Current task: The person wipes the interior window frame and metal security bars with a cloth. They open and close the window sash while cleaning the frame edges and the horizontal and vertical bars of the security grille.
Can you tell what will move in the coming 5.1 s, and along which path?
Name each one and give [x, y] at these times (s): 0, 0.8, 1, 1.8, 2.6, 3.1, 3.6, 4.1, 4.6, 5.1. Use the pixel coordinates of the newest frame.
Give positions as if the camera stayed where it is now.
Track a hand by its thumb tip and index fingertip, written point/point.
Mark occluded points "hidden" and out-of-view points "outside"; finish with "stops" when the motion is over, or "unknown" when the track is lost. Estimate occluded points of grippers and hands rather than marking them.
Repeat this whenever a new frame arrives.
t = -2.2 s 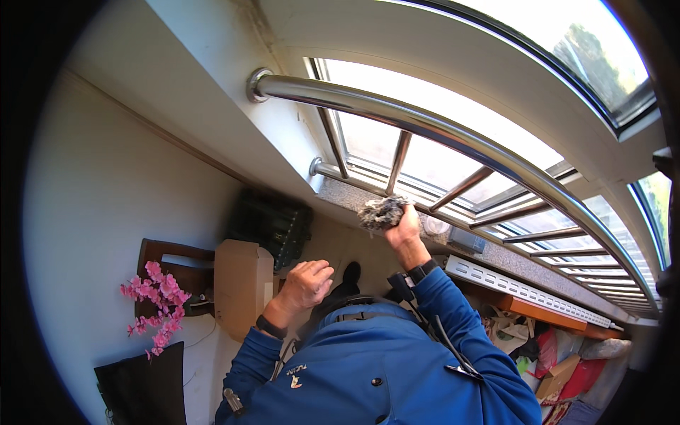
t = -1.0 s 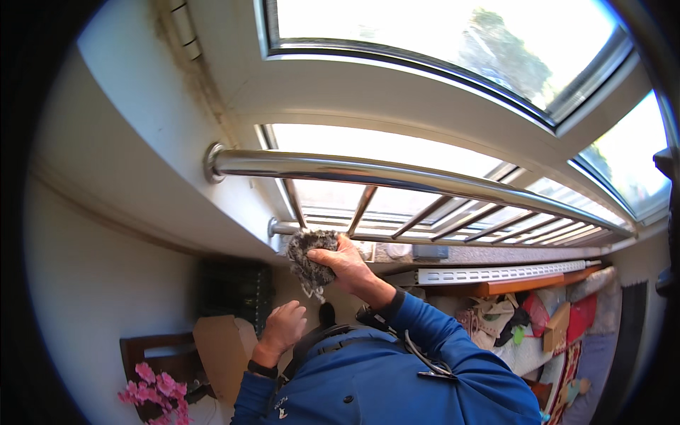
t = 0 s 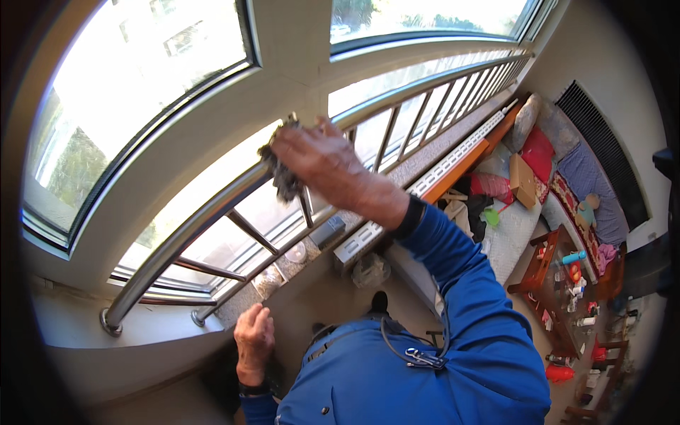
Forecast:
gray fluffy cleaning cloth: [284, 163] [374, 108] [383, 106] [463, 72] [475, 78] [459, 110] [455, 116] [462, 109] [454, 126] [447, 135]
left hand: [268, 320]/[266, 311] [308, 200]/[313, 184] [331, 170]/[339, 151] [415, 101]/[421, 75] [424, 94]/[426, 71] [420, 98]/[425, 71] [416, 98]/[422, 70] [423, 95]/[424, 69] stops
right hand: [291, 157]/[279, 146] [379, 106]/[374, 84] [391, 102]/[383, 84] [467, 73]/[464, 59] [471, 78]/[476, 75] [456, 106]/[460, 105] [453, 115]/[459, 111] [462, 105]/[459, 107] [450, 124]/[454, 125] [445, 131]/[445, 131]

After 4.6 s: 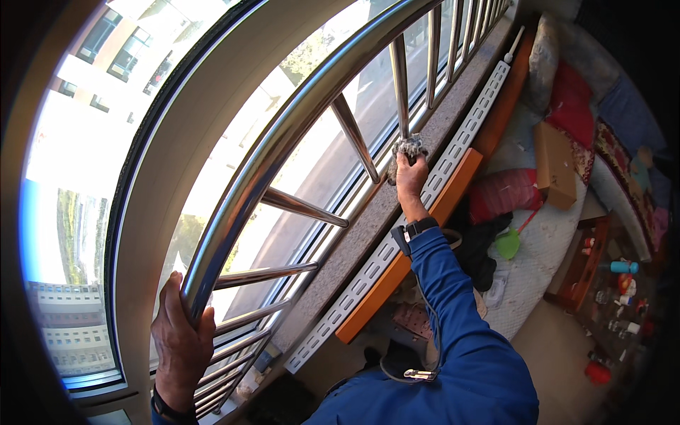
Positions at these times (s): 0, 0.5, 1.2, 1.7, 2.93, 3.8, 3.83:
gray fluffy cleaning cloth: [407, 151] [393, 179] [383, 165] [346, 181] [325, 245] [290, 265] [292, 266]
left hand: [206, 311]/[174, 273] [203, 309]/[173, 270] [203, 308]/[174, 270] [204, 305]/[177, 269] [209, 299]/[182, 264] [214, 292]/[185, 261] [214, 292]/[185, 261]
right hand: [398, 151]/[408, 145] [385, 178]/[391, 170] [379, 178]/[389, 164] [356, 190]/[351, 175] [322, 251]/[314, 242] [300, 278]/[290, 267] [301, 279]/[291, 269]

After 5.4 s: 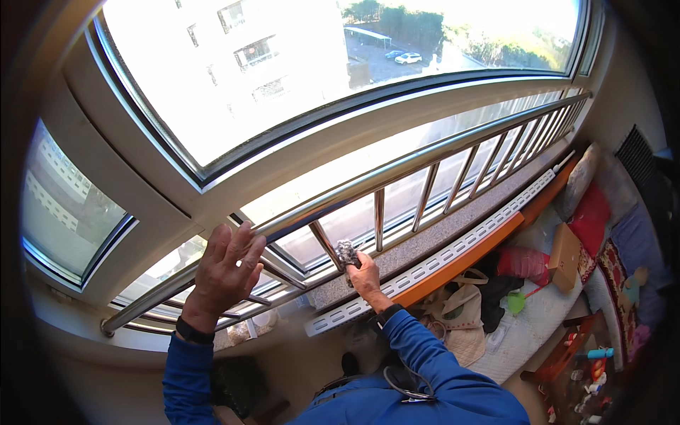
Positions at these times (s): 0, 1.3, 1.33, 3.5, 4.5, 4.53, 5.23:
gray fluffy cleaning cloth: [347, 255] [317, 277] [307, 276] [493, 124] [523, 112] [521, 112] [383, 162]
left hand: [254, 266]/[261, 240] [264, 268]/[266, 232] [264, 268]/[266, 232] [309, 214]/[312, 196] [323, 222]/[317, 192] [324, 222]/[318, 191] [338, 233]/[334, 217]
right hand: [349, 264]/[353, 254] [312, 284]/[322, 276] [310, 286]/[318, 277] [502, 110]/[502, 113] [528, 112]/[528, 112] [526, 112]/[526, 112] [394, 169]/[390, 150]

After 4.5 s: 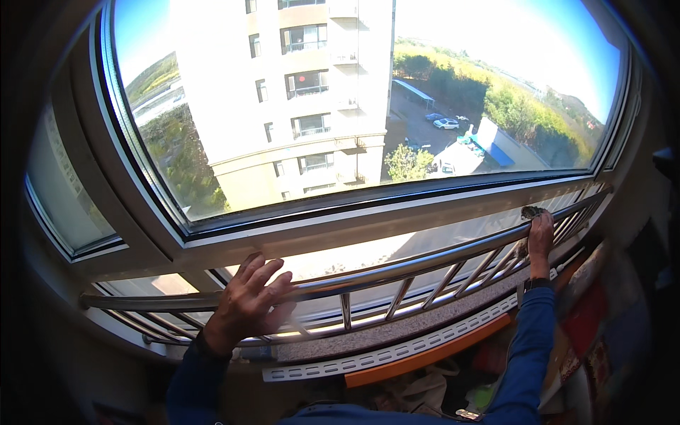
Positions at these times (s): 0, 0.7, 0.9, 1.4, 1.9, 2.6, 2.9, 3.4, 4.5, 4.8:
gray fluffy cleaning cloth: [531, 216] [361, 261] [305, 273] [211, 287] [134, 294] [101, 290] [100, 288] [146, 292] [473, 239] [502, 229]
left hand: [290, 303]/[288, 277] [294, 322]/[292, 310] [269, 351]/[264, 343] [217, 360]/[211, 353] [186, 376]/[180, 369] [183, 391]/[177, 385] [182, 389]/[178, 383] [176, 364]/[170, 357] [344, 300]/[356, 277] [364, 294]/[375, 264]
right hand: [537, 216]/[537, 215] [369, 271]/[370, 252] [310, 283]/[311, 261] [214, 302]/[209, 277] [154, 308]/[125, 292] [111, 310]/[101, 292] [99, 303]/[99, 297] [152, 313]/[151, 298] [479, 225]/[479, 227] [506, 215]/[506, 217]

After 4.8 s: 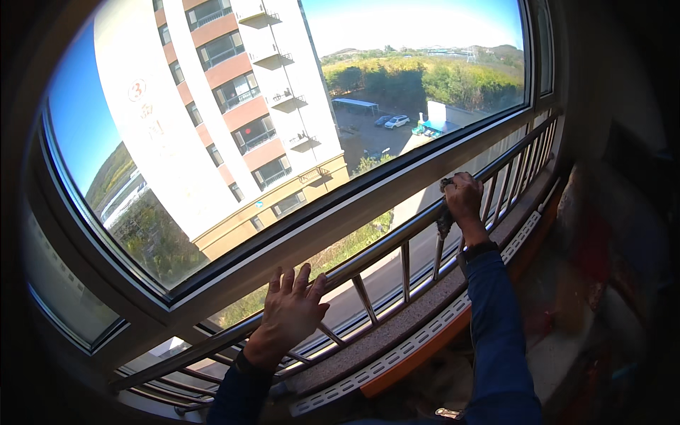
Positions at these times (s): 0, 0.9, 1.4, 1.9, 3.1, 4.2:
gray fluffy cleaning cloth: [447, 199] [505, 152] [514, 145] [493, 160] [373, 384] outside
left hand: [324, 306]/[322, 276] [316, 310]/[311, 280] [322, 311]/[313, 283] [340, 304]/[320, 276] [291, 403]/[291, 389] unknown
right hand: [445, 184]/[447, 186] [505, 146]/[505, 147] [515, 144]/[514, 142] [496, 157]/[494, 158] [386, 371]/[378, 368] outside

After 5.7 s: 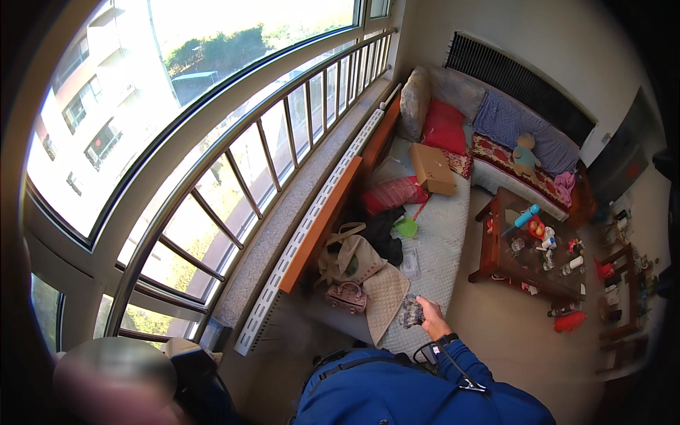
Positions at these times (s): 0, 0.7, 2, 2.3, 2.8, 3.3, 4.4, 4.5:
gray fluffy cleaning cloth: [410, 311] [412, 315] [425, 365] [446, 376] [475, 371] [468, 414] [522, 379] [524, 377]
right hand: [417, 297]/[414, 298] [418, 300]/[413, 300] [437, 354]/[432, 353] [462, 366]/[457, 366] [488, 364]/[484, 362] [483, 407]/[477, 405] [533, 369]/[527, 368] [534, 368]/[529, 366]

